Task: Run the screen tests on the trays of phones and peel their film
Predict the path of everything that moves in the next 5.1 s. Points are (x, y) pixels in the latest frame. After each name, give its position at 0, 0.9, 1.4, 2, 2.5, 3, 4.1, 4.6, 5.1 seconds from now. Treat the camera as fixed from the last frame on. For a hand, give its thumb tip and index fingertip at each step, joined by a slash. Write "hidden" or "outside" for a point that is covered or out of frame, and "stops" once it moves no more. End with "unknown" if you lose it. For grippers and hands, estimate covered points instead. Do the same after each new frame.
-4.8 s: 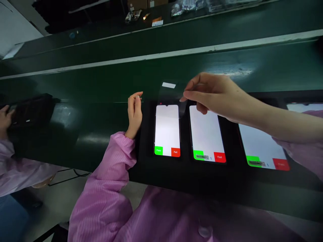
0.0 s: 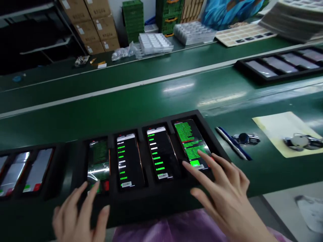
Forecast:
left hand: (101, 206)/(96, 185) (88, 178)/(82, 167) (91, 182)/(85, 171) (93, 191)/(88, 179) (93, 192)/(95, 179) (94, 193)/(95, 179) (93, 190)/(95, 177) (126, 186)/(117, 162) (129, 193)/(121, 171)
right hand: (192, 188)/(183, 167) (202, 157)/(191, 144) unknown

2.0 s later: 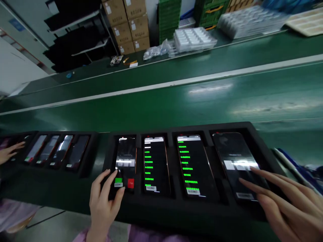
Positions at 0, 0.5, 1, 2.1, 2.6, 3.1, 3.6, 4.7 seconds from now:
left hand: (119, 184)/(117, 172) (119, 185)/(122, 174) (120, 186)/(123, 174) (119, 183)/(122, 172) (153, 191)/(144, 164) (156, 201)/(148, 174) (164, 205)/(155, 176) (154, 198)/(155, 178)
right hand: (257, 190)/(238, 182) (255, 192)/(238, 180) (260, 190)/(241, 181) (208, 189)/(198, 176) (205, 193)/(197, 181) (205, 194)/(197, 180) (204, 192)/(197, 180) (281, 202)/(257, 184)

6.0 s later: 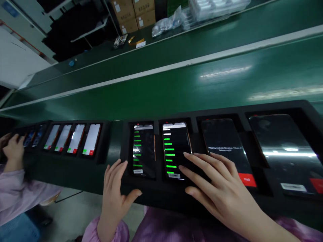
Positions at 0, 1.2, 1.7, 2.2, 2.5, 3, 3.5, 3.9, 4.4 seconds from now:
right hand: (187, 182)/(181, 168) (185, 179)/(183, 166) (185, 178)/(183, 166) (183, 177)/(181, 167) (199, 184)/(193, 173) (201, 182)/(196, 178) (203, 184)/(199, 180) (202, 182)/(198, 179) outside

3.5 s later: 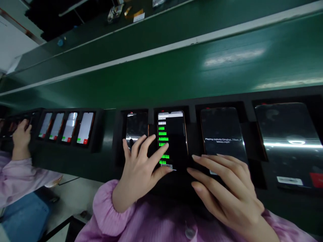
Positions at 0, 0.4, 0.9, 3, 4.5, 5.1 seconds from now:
left hand: (169, 168)/(166, 146) (168, 169)/(159, 145) (136, 164)/(133, 149) (125, 177)/(122, 159) (131, 135)/(130, 126) (132, 146)/(132, 135)
right hand: (195, 176)/(190, 171) (193, 174)/(189, 171) outside (237, 127)/(223, 110) (262, 134)/(245, 119) (215, 133)/(204, 123)

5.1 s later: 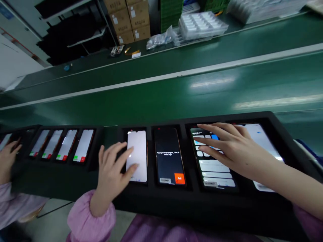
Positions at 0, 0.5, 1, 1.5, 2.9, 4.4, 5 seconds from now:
black foam tray of four phones: (189, 159) (189, 159) (189, 159) (189, 159) (189, 159) (188, 138) (191, 95)
left hand: (134, 161)/(133, 150) (164, 194)/(159, 174) (169, 203)/(163, 177) (156, 202)/(149, 177) (153, 192)/(148, 176) (122, 159)/(110, 146) (194, 132)/(190, 132)
right hand: (203, 148)/(194, 139) (201, 144)/(193, 138) (166, 131)/(166, 132) (160, 145)/(162, 140) (158, 146)/(159, 140) (286, 165)/(292, 136) (235, 126)/(231, 128)

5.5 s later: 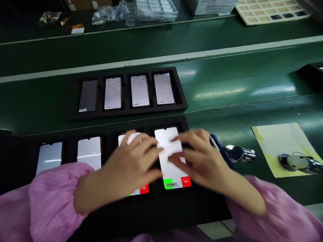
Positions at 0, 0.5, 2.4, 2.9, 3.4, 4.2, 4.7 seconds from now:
clear screen film with label: (172, 159) (156, 187) (153, 164) stops
clear screen film with label: (133, 165) (133, 165) (77, 211) (87, 181) (77, 129) (59, 123) (64, 130)
left hand: (160, 164)/(160, 154) (127, 178)/(138, 188) outside (21, 176)/(35, 170) (30, 150)/(40, 146) (32, 161)/(53, 155) (32, 150)/(45, 143)
right hand: (170, 155)/(171, 159) (189, 202)/(176, 199) unknown

